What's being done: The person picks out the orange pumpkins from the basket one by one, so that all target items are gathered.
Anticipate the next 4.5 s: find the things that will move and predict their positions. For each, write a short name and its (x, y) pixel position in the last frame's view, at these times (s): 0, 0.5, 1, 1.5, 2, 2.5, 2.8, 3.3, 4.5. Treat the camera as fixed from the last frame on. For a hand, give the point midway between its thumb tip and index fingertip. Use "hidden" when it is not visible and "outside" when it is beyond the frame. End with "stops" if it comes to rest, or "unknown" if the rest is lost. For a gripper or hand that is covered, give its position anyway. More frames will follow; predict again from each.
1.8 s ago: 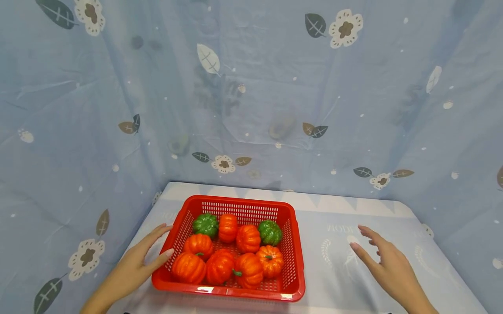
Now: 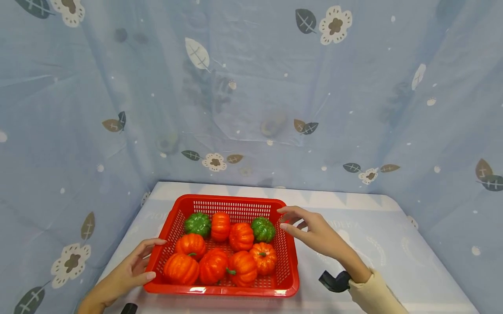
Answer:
orange pumpkin: (243, 269) (243, 269) (243, 269) (242, 270) (242, 270) (241, 258) (242, 245) (259, 222) (308, 208)
right hand: (277, 221) (245, 221) (223, 253) (232, 270) (235, 275) (231, 262) (234, 248) (253, 223) (306, 205)

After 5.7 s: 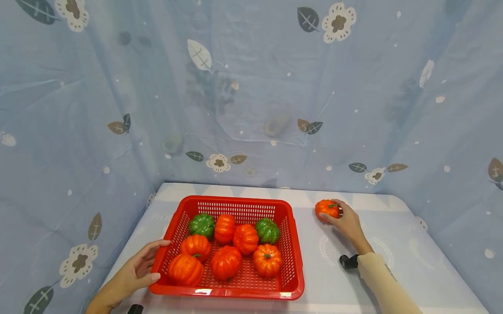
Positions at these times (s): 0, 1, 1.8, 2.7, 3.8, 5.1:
orange pumpkin: (186, 270) (186, 270) (186, 270) (186, 270) (183, 271) (189, 260)
right hand: (326, 207) (319, 189) (253, 202) (192, 253) (182, 267) (183, 258)

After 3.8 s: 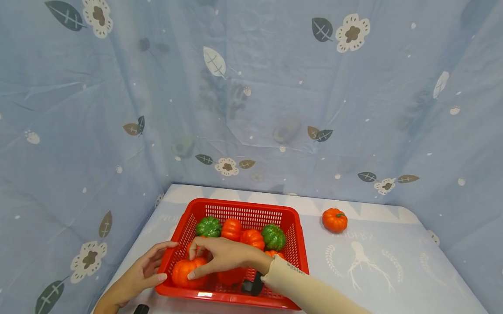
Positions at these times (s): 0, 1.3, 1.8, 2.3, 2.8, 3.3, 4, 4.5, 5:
orange pumpkin: (189, 273) (195, 262) (217, 241) (243, 228) (268, 222) (296, 220) (334, 222) (355, 228) (364, 224)
right hand: (189, 268) (190, 260) (211, 239) (239, 224) (265, 220) (294, 217) (331, 219) (353, 224) (362, 221)

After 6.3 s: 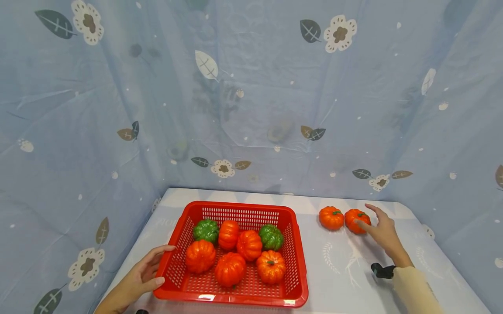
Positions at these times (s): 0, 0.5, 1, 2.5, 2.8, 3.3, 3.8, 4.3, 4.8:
orange pumpkin: (200, 256) (200, 256) (200, 256) (200, 256) (200, 256) (204, 265) (203, 275) (204, 275) (205, 256)
right hand: (360, 212) (350, 197) (301, 203) (204, 240) (196, 246) (193, 257) (198, 271) (196, 278) (195, 259)

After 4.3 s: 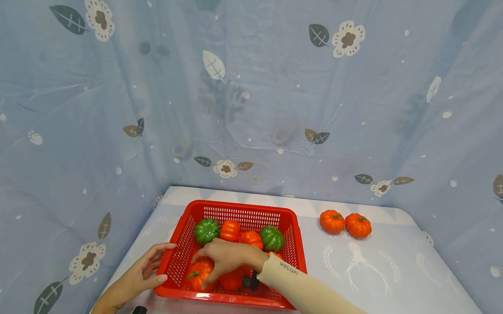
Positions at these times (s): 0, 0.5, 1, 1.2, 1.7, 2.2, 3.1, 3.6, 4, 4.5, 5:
orange pumpkin: (202, 274) (204, 256) (213, 243) (220, 237) (244, 227) (274, 215) (337, 214) (367, 221) (379, 223) (387, 224) (387, 229)
right hand: (194, 277) (194, 258) (204, 245) (211, 238) (236, 225) (267, 213) (335, 210) (366, 214) (378, 216) (389, 220) (391, 223)

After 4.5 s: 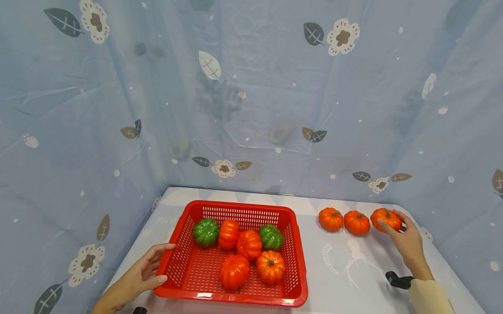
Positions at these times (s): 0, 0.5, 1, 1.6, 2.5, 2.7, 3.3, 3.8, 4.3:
right hand: (388, 217) (390, 220) (390, 219) (380, 194) (292, 196) (277, 200) (239, 217) (223, 226) (220, 229)

